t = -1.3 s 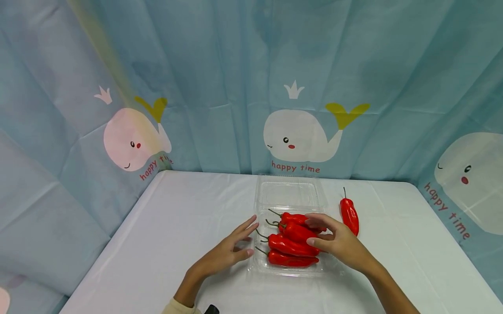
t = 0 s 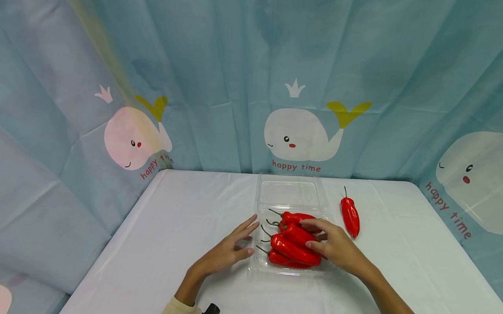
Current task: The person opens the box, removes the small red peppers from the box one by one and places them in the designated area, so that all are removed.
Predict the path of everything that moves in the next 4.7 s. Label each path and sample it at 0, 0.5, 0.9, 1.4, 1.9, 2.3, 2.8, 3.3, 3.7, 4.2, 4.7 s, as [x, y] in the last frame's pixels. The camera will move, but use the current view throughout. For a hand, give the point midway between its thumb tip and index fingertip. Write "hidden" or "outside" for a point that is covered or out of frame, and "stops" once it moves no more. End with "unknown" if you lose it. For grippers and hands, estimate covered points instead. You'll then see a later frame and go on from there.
red pepper: [302, 236] [302, 236] [301, 236] [303, 233] [311, 228] [319, 223] [335, 213] [349, 208] [358, 208] [367, 209] [370, 212]
right hand: [299, 237] [297, 239] [298, 236] [300, 231] [308, 222] [317, 215] [335, 205] [351, 200] [361, 200] [369, 202] [372, 206]

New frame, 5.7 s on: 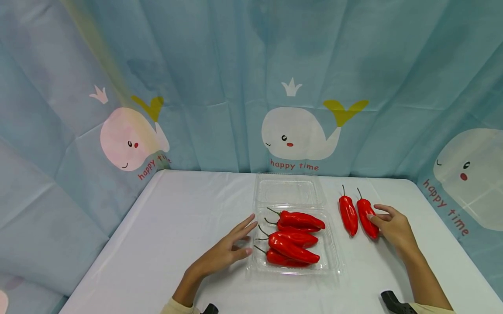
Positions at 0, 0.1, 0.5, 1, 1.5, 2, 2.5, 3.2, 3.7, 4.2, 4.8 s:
right hand: [371, 212] [371, 212] [372, 212] [374, 208] [370, 200] [359, 197] [339, 203] [311, 220] [300, 233] [292, 240] [289, 244]

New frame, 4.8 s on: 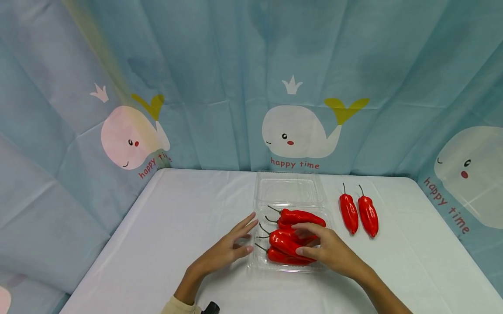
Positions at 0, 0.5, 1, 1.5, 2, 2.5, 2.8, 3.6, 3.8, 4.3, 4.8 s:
red pepper: [292, 246] [293, 246] [292, 246] [294, 242] [304, 227] [320, 218] [333, 211] [369, 198] [375, 199] [383, 202] [386, 207]
right hand: [290, 242] [288, 246] [288, 247] [290, 243] [301, 228] [318, 215] [331, 206] [369, 195] [376, 195] [386, 198] [390, 204]

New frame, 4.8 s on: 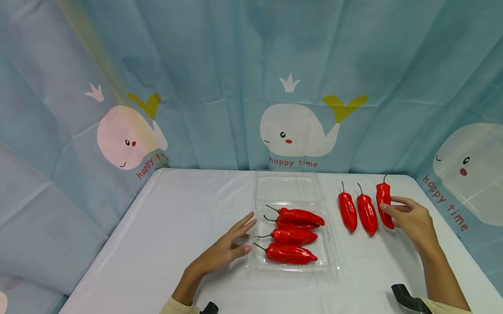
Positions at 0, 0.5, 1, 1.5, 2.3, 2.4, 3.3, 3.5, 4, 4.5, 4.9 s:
red pepper: [384, 206] [386, 210] [387, 213] stops
right hand: [389, 202] [390, 207] [391, 210] [389, 213] [392, 207] [391, 205] [356, 196] [346, 199] [327, 208] [309, 222] [299, 232]

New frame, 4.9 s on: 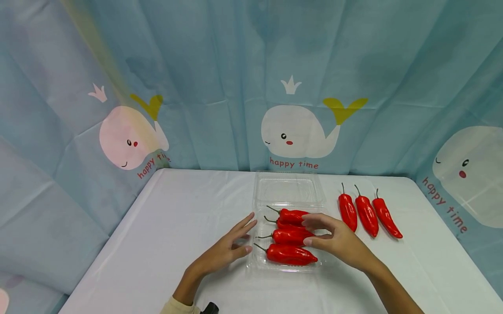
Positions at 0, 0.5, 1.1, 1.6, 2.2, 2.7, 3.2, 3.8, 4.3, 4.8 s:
red pepper: [291, 255] [291, 255] [290, 254] [291, 254] [291, 255] [291, 255] [293, 253] [300, 239] [316, 227] [337, 217]
right hand: [300, 232] [291, 244] [289, 249] [289, 250] [288, 254] [288, 255] [289, 254] [298, 241] [317, 227] [340, 215]

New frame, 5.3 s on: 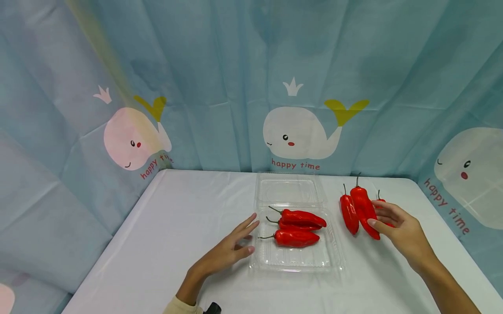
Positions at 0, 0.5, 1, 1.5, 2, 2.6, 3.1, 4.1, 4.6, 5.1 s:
red pepper: [365, 211] [385, 212] [399, 212] [406, 215] [406, 218] stops
right hand: [368, 211] [391, 211] [408, 212] [417, 216] [414, 220] [415, 222] [416, 223] [398, 207] [370, 206] [351, 207]

